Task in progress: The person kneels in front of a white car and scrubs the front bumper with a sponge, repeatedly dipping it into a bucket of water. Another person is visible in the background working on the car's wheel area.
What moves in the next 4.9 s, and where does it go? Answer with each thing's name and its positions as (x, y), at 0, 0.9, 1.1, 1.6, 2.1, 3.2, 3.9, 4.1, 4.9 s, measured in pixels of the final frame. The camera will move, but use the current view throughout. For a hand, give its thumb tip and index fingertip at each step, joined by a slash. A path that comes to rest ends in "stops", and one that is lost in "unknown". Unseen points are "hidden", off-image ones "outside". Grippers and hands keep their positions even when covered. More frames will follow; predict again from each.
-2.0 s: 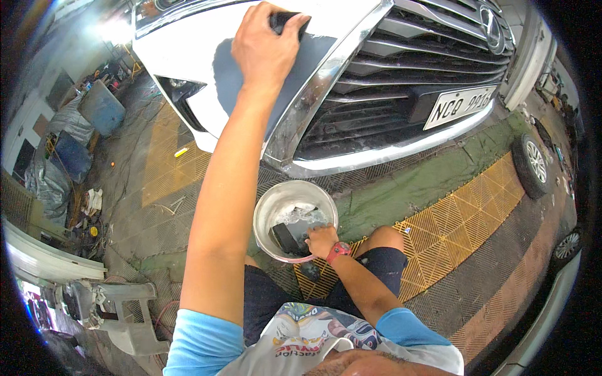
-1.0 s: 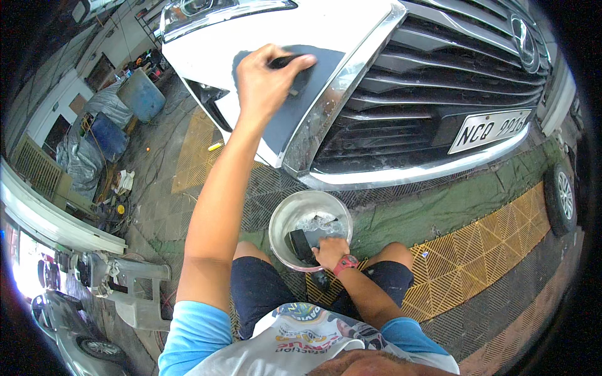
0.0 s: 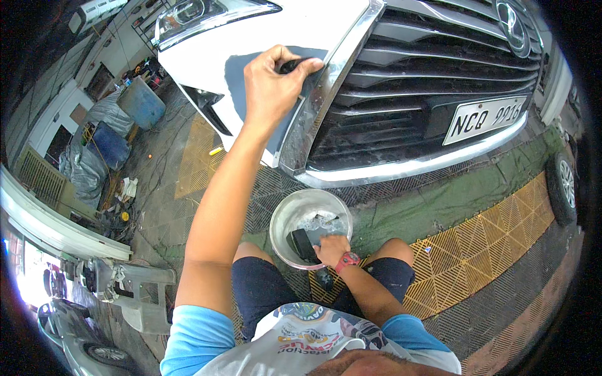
dark sanding sponge wrapped in sandpaper: (296, 72) (298, 58) (283, 96) (329, 227) (354, 40) (345, 45) (254, 61) (290, 52) (330, 85)
left hand: (323, 60)/(304, 62) (316, 52)/(295, 59) (295, 86)/(279, 90) (326, 250)/(327, 227) (302, 231)/(298, 226) (301, 233)/(297, 228) (303, 234)/(299, 230) (302, 234)/(298, 229) (297, 233)/(294, 229)
right hand: (316, 248)/(325, 243) (317, 248)/(326, 243) (315, 245)/(323, 238) (327, 214)/(333, 205) (380, 56)/(322, 46) (366, 61)/(317, 48) (277, 65)/(245, 59) (299, 62)/(265, 53) (346, 104)/(313, 73)

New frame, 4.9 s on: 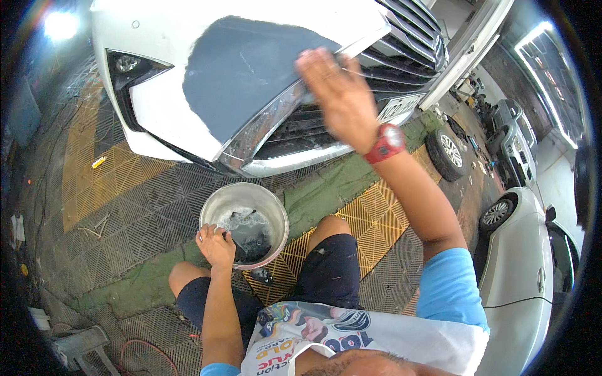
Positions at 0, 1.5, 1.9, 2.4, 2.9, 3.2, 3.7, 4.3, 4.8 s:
dark sanding sponge wrapped in sandpaper: (320, 73) (349, 41) (287, 34) (271, 34) (233, 201) (249, 40) (247, 86) (300, 52) (281, 56)
left hand: (228, 235)/(223, 232) (232, 233)/(226, 230) (232, 234)/(227, 230) (226, 235)/(221, 231) (221, 198)/(232, 190) (263, 44)/(237, 17) (263, 121)/(261, 82) (313, 87)/(320, 52) (285, 91)/(298, 64)
right hand: (328, 92)/(308, 59) (353, 53)/(314, 36) (309, 46)/(268, 33) (287, 44)/(250, 29) (249, 223)/(243, 194) (260, 240)/(258, 225) (248, 244)/(254, 238) stops

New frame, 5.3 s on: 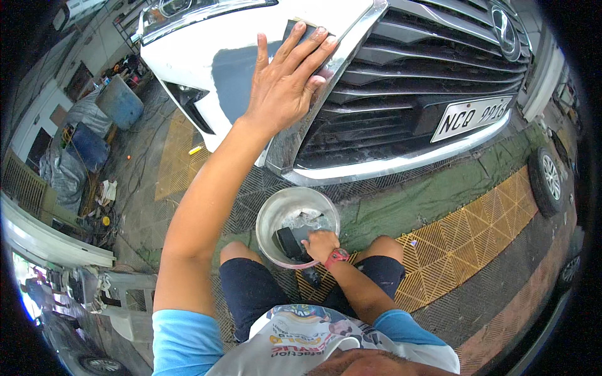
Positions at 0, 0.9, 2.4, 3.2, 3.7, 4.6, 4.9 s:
dark sanding sponge wrapped in sandpaper: (304, 39) (270, 88) (312, 35) (270, 69) (237, 45) (241, 50) (231, 127)
left hand: (322, 75)/(331, 42) (291, 117)/(288, 83) (329, 78)/(336, 39) (292, 96)/(288, 59) (270, 55)/(249, 23) (262, 37)/(234, 25) (233, 117)/(217, 115)

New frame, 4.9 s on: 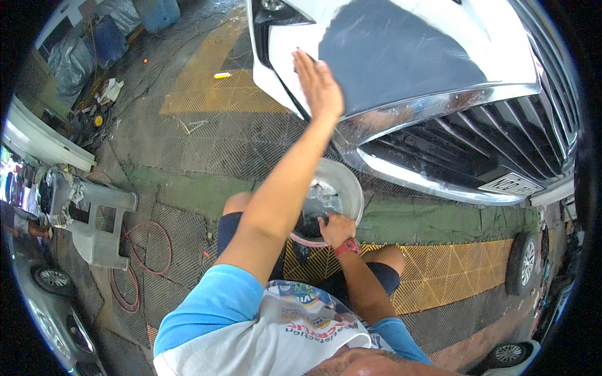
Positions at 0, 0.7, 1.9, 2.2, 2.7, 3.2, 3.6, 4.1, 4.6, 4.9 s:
dark sanding sponge wrapped in sandpaper: (313, 72) (312, 110) (310, 122) (324, 110) (325, 116) (362, 100) (372, 92) (350, 106) (354, 115) (416, 95)
left hand: (325, 64)/(302, 51) (323, 103)/(304, 92) (331, 126)/(320, 120) (344, 118)/(329, 113) (350, 112)/(332, 111) (392, 96)/(372, 95) (396, 96)/(375, 88) (365, 106)/(355, 102) (369, 109)/(360, 106) (419, 95)/(409, 90)

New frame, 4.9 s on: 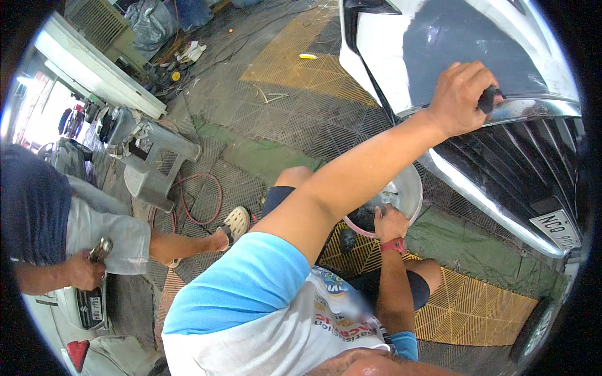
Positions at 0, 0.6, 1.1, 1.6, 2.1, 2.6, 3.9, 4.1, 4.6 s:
dark sanding sponge wrapped in sandpaper: (487, 99) (489, 104) hidden (445, 102) (374, 191) (384, 199) (385, 210) stops
left hand: (490, 100)/(482, 92) (502, 106)/(497, 95) unknown

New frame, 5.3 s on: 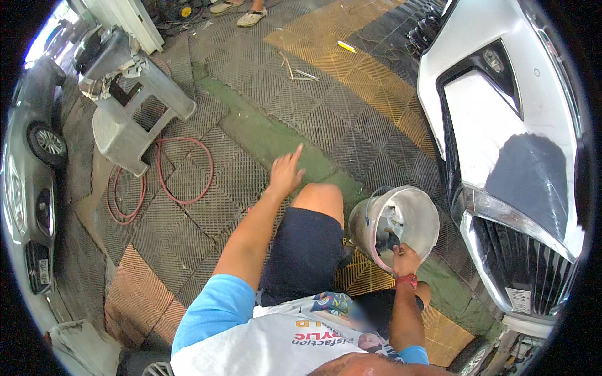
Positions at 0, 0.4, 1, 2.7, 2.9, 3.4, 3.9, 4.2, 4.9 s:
dark sanding sponge wrapped in sandpaper: (393, 242) (392, 241) (393, 242) (388, 228) (371, 226) (374, 219) (467, 220) (555, 214) hidden
left hand: (302, 172)/(300, 146) (360, 86)/(361, 56) (361, 81)/(371, 59) (343, 173)/(344, 153) (395, 231)/(401, 224) (383, 228)/(387, 224) (385, 222)/(393, 212) (393, 225)/(397, 221) (418, 226)/(422, 222)
right hand: (396, 246)/(399, 250) (396, 248)/(399, 252) (395, 247)/(399, 252) (387, 218)/(394, 216) (373, 222)/(377, 222) (378, 216)/(377, 216) (527, 227)/(529, 197) (547, 226)/(560, 193) (517, 219)/(517, 191)

